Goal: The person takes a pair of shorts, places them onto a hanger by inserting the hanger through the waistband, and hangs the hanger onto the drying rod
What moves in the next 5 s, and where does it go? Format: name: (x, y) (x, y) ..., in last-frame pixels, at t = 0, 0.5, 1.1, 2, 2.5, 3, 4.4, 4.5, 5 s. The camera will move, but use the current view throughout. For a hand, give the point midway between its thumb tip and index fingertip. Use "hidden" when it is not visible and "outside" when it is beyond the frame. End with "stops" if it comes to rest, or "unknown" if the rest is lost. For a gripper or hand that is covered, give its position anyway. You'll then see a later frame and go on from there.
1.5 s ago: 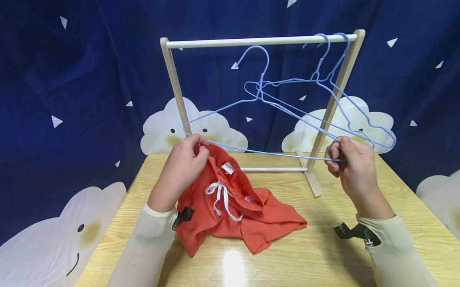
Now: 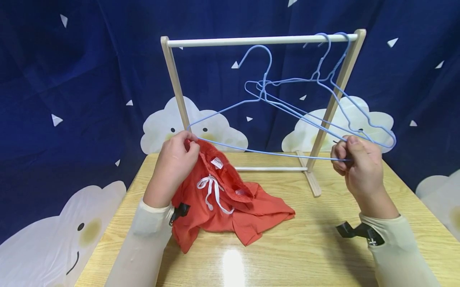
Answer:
blue wire hanger: (262, 120) (263, 119) (265, 122) (261, 128) (262, 128) (262, 128) stops
left hand: (197, 143) (195, 142) (193, 142) (194, 142) (196, 142) (201, 142) (201, 139) (201, 138) (205, 134)
right hand: (348, 149) (353, 148) (357, 147) (356, 148) (357, 147) stops

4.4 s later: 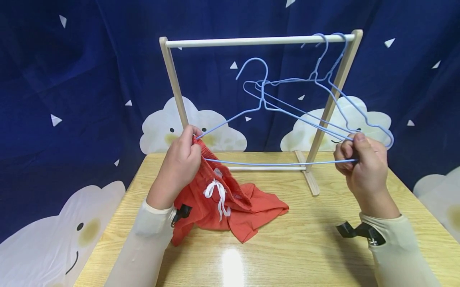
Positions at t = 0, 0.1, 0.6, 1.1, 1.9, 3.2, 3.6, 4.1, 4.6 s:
blue wire hanger: (262, 129) (263, 128) (264, 127) (254, 135) (242, 143) (226, 153) (225, 154) (224, 156) (222, 157)
left hand: (200, 139) (200, 138) (204, 134) (211, 137) (215, 138) (219, 139) (221, 141) stops
right hand: (356, 146) (357, 146) (357, 146) (346, 149) (331, 154) (313, 161) (311, 162) (308, 163) (307, 164)

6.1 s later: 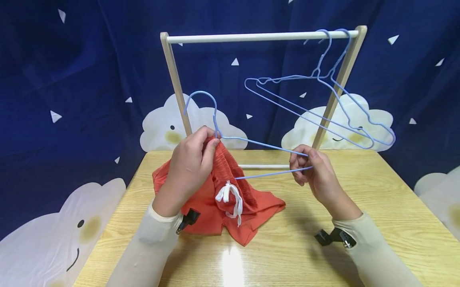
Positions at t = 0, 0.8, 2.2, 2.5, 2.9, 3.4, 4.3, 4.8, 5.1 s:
blue wire hanger: (218, 153) (215, 152) (224, 156) (222, 155) (224, 157) (223, 156) (209, 152) stops
left hand: (220, 140) (217, 138) (227, 144) (225, 143) (227, 144) (225, 143) (212, 137) stops
right hand: (301, 157) (275, 171) (244, 201) (242, 209) (246, 215) (250, 216) (270, 193) (288, 175) (297, 169)

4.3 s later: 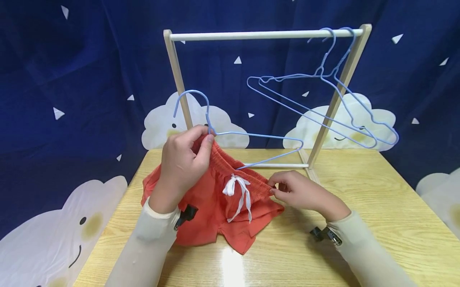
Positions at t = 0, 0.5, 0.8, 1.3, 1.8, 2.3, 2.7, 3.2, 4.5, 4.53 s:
red shorts with white drawstring: (218, 199) (221, 195) (224, 194) (227, 192) (229, 192) (229, 192) (229, 195) (232, 202) (245, 209) (245, 209)
blue wire hanger: (212, 151) (209, 150) (210, 151) (211, 152) (214, 156) (217, 159) (219, 160) (224, 162) (243, 170) (243, 170)
left hand: (215, 136) (212, 134) (214, 135) (216, 138) (219, 141) (220, 146) (222, 147) (226, 151) (244, 158) (245, 158)
right hand: (272, 192) (291, 174) (299, 168) (305, 162) (309, 157) (307, 153) (302, 153) (296, 156) (281, 163) (281, 163)

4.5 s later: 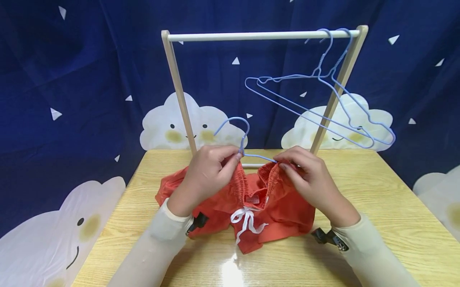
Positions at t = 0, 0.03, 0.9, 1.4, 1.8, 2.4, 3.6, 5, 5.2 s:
red shorts with white drawstring: (243, 209) (243, 209) (252, 214) (257, 216) (259, 216) (260, 215) (258, 212) (257, 206) (254, 204)
blue wire hanger: (241, 170) (241, 170) (255, 179) (260, 181) (262, 182) (264, 182) (281, 172) (273, 162) (269, 159)
left hand: (243, 158) (243, 159) (255, 169) (263, 169) (263, 171) (263, 170) (250, 163) (238, 154) (234, 151)
right hand: (279, 163) (279, 163) (272, 168) (271, 169) (271, 170) (274, 170) (294, 157) (302, 154) (304, 152)

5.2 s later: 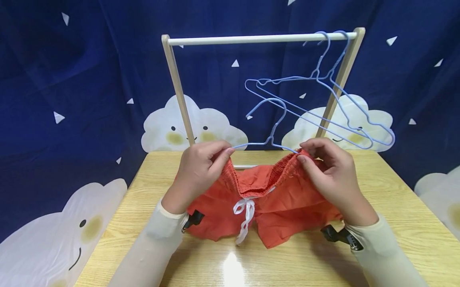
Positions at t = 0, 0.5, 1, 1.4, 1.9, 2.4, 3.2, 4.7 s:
red shorts with white drawstring: (253, 205) (252, 200) (251, 197) (251, 198) (254, 197) (255, 195) (256, 194) (260, 186)
blue wire hanger: (268, 160) (261, 155) (255, 150) (257, 150) (259, 151) (263, 147) (262, 147) (266, 139)
left hand: (234, 152) (227, 146) (221, 143) (223, 144) (223, 146) (221, 144) (220, 138) (214, 132)
right hand: (303, 153) (307, 150) (313, 147) (313, 146) (318, 144) (322, 141) (321, 141) (325, 137)

